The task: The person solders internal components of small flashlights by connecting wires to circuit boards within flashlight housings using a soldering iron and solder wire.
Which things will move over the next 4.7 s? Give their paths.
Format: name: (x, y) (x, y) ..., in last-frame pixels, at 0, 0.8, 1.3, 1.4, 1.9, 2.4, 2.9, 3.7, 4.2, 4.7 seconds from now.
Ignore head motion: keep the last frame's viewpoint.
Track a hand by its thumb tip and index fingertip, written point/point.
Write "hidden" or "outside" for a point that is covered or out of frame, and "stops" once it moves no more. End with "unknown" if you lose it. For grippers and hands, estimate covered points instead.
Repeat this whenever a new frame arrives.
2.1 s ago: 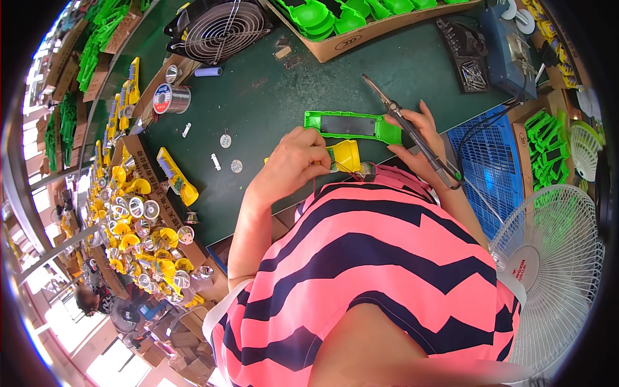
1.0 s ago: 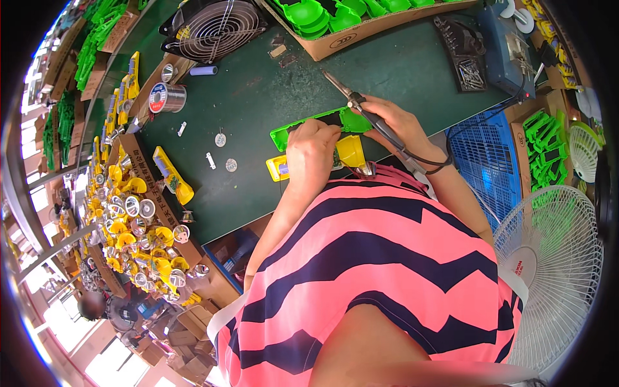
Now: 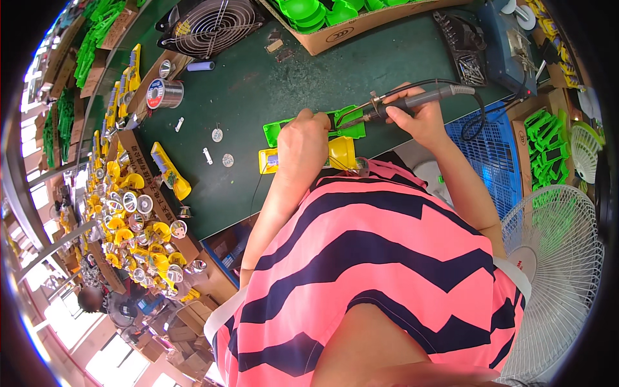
soldering iron: (404, 104) (409, 116) (355, 138) (355, 138) (357, 134) (374, 117) (408, 151) stops
yellow flashlight housing with circuit board: (309, 157) (309, 157) (310, 158) (309, 158) (314, 152) (315, 136) stops
left hand: (325, 127)/(325, 127) (324, 127)/(325, 127) (325, 126)/(326, 125) (326, 127)/(327, 123) (300, 159)/(310, 144) (330, 142)/(330, 139) (321, 143)/(319, 141) (322, 141)/(319, 140) (322, 141)/(318, 138) (307, 171)/(299, 172)
right hand: (388, 110)/(387, 102) (391, 124)/(392, 112) (343, 172)/(350, 124) (344, 171)/(352, 125) (349, 163)/(352, 121) (359, 144)/(359, 101) (393, 154)/(397, 144) (387, 150)/(392, 139) (394, 147)/(396, 136) (390, 154)/(395, 143)

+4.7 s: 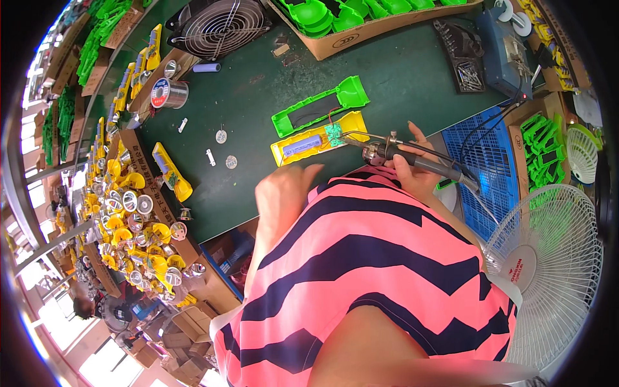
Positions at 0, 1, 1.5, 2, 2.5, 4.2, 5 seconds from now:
soldering iron: (408, 157) (408, 158) (408, 157) (418, 145) (445, 116) (487, 21) (481, 70)
yellow flashlight housing with circuit board: hidden hidden hidden hidden hidden outside (295, 164)
left hand: (310, 175)/(302, 175) (324, 159)/(334, 146) (327, 159)/(333, 148) (327, 155)/(334, 144) (268, 138)/(268, 124) unknown
right hand: (392, 159)/(397, 148) (392, 157)/(397, 148) (390, 157)/(396, 147) (408, 147)/(414, 135) (434, 113)/(438, 104) (476, 20)/(479, 3) (462, 47)/(456, 27)

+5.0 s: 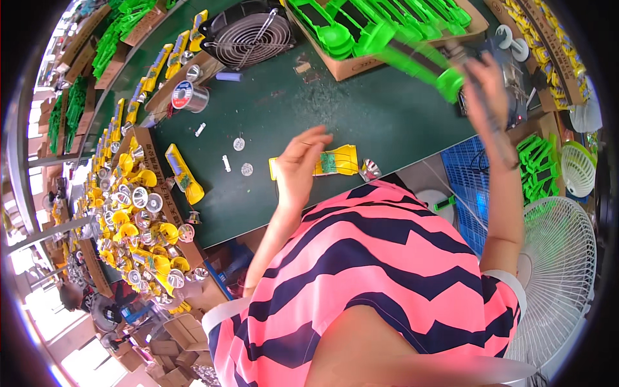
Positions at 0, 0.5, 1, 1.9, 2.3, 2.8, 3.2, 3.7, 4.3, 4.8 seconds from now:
soldering iron: (481, 97) (400, 134) (395, 155) (389, 144) (407, 154) (405, 152) (404, 150) (387, 150) (397, 134) (409, 152)
green flashlight housing: (414, 60) (352, 131) (344, 152) (347, 152) (348, 152) (349, 153) (348, 151) (321, 149) (322, 130) (322, 130)
left hand: (326, 155)/(330, 138) (313, 144)/(314, 142) (308, 153)/(310, 152) (310, 154)/(314, 154) (310, 153)/(311, 152) (308, 152)/(311, 149) (333, 180)/(342, 173) (331, 153)/(332, 150) stops
right hand: (466, 76)/(461, 58) (395, 133)/(389, 121) (381, 154)/(385, 141) (377, 147)/(377, 142) (392, 160)/(401, 139) (386, 169)/(392, 139) (386, 166)/(394, 138) (369, 163)/(366, 139) (382, 140)/(383, 134) (393, 157)/(394, 141)

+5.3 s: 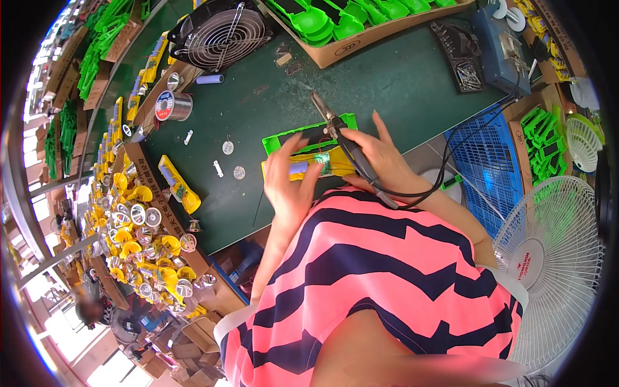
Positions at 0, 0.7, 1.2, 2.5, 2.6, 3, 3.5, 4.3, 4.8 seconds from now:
soldering iron: (350, 147) (402, 166) (396, 156) (404, 164) (404, 163) (407, 159) (405, 161) (430, 135) (452, 99)
green flashlight housing: (309, 135) (309, 135) (309, 135) (309, 135) (309, 135) (309, 135) (309, 135) (309, 118) (307, 138)
yellow flashlight housing with circuit board: (309, 165) (313, 153) stops
left hand: (316, 162)/(298, 139) (320, 160)/(315, 158) (319, 163)/(315, 161) (276, 194)/(270, 194) (270, 172)/(266, 166) (320, 165)/(324, 156) (322, 168)/(328, 159) (307, 153)/(309, 139) (303, 176)/(283, 168)
right hand: (350, 179)/(344, 134) (384, 166)/(387, 154) (384, 158)/(388, 148) (389, 164)/(393, 153) (388, 164)/(392, 153) (391, 161)/(395, 150) (387, 162)/(391, 152) (419, 135)/(424, 122) (443, 94)/(443, 87)

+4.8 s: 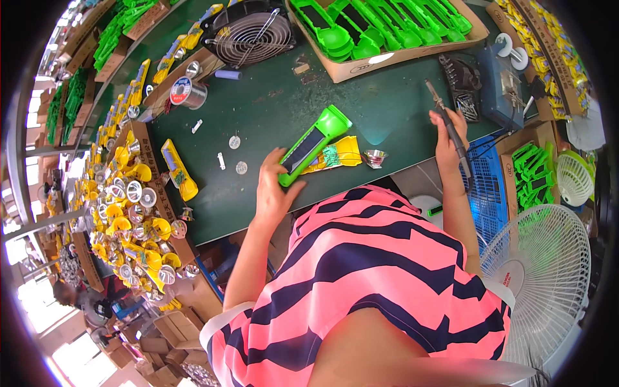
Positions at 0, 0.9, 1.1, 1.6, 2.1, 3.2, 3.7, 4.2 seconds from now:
soldering iron: (449, 126) (443, 139) (447, 134) (450, 31) (480, 73) (387, 151) (392, 149) (377, 135)
green flashlight housing: (311, 145) outside outside outside hidden hidden hidden hidden
green flashlight housing: hidden hidden hidden hidden (399, 34) (340, 131) (333, 147) (335, 149)
yellow flashlight housing with circuit board: hidden outside outside (298, 131) (297, 165) (305, 173) stops
left hand: (301, 181)/(285, 170) outside outside (321, 154)/(328, 129) (321, 164)/(323, 160) (312, 162)/(316, 158) (301, 150)/(302, 149) (302, 153)/(305, 152)
right hand: (441, 120)/(442, 114) (434, 134)/(441, 130) (440, 127)/(442, 122) (431, 26)/(433, 13) (447, 62)/(446, 39) (377, 153)/(373, 134) (372, 153)/(378, 139) (361, 138)/(360, 135)

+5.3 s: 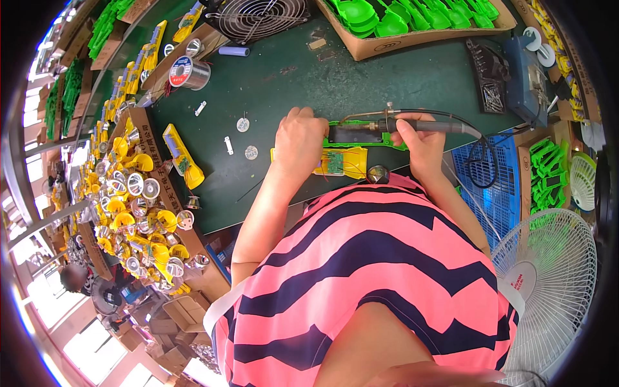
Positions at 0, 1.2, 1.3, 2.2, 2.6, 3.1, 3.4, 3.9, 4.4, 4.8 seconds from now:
soldering iron: (408, 125) (427, 151) (421, 142) (419, 137) (420, 136) (417, 133) (399, 130) (433, 137) (413, 122) (415, 131)
green flashlight housing: (360, 134) (360, 134) (360, 134) (361, 134) (362, 132) (359, 129) (342, 130) (326, 134) stops
left hand: (318, 135)/(322, 134) (317, 136)/(319, 135) (316, 136)/(318, 136) (344, 127)/(345, 122) (326, 116)/(316, 104) (348, 154)/(354, 142) (346, 148)/(345, 142) (338, 139)/(339, 137) (334, 136)/(338, 136) (334, 136)/(336, 137)
right hand: (398, 124)/(398, 117) (408, 148)/(416, 131) (404, 147)/(414, 128) (397, 151)/(414, 121) (398, 149)/(416, 119) (397, 148)/(413, 115) (383, 146)/(395, 111) (415, 142)/(419, 127) (394, 128)/(394, 121) (394, 137)/(394, 128)

